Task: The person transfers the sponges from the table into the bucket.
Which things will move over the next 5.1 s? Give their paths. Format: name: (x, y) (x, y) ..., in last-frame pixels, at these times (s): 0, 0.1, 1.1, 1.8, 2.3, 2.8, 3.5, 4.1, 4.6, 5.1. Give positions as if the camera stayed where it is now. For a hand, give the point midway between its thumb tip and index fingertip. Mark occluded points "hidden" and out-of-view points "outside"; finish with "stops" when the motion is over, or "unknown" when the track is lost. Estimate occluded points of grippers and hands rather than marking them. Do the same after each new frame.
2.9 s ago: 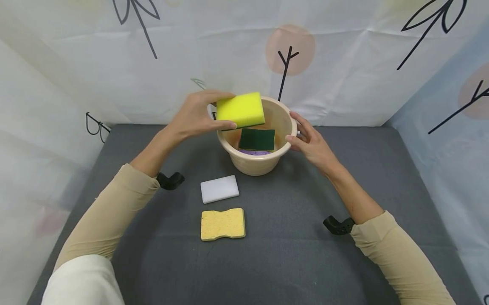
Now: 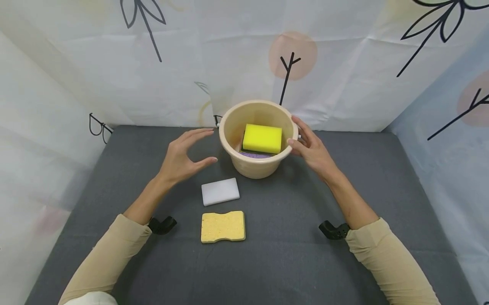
white rectangular sponge: (220, 191) (220, 191) (220, 190) (216, 184) (205, 171) (196, 141) (207, 130) (232, 129) (248, 129) (257, 136)
left hand: (212, 147) (212, 152) (220, 189) (218, 186) (206, 171) (193, 144) (204, 130) (233, 129) (250, 129) (259, 139)

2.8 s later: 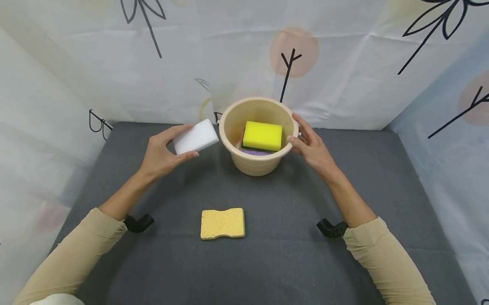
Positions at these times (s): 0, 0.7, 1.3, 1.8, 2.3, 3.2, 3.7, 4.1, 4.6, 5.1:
white rectangular sponge: (196, 138) (207, 127) (232, 126) (248, 127) (257, 134) (259, 150) stops
left hand: (193, 141) (204, 127) (233, 126) (250, 127) (260, 136) (256, 139) (239, 152) (232, 170) (228, 193) (228, 211)

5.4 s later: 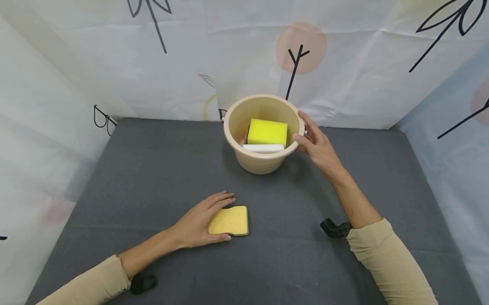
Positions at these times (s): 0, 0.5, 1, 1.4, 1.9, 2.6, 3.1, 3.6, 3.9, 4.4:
pale yellow contoured sponge: (226, 221) (226, 220) (231, 216) (233, 207) (236, 189) (244, 154) (255, 134) (259, 126) (263, 119) (266, 128)
left hand: (231, 219) (232, 222) (235, 217) (237, 207) (238, 193) (246, 157) (256, 137) (260, 126) (265, 118) (267, 127)

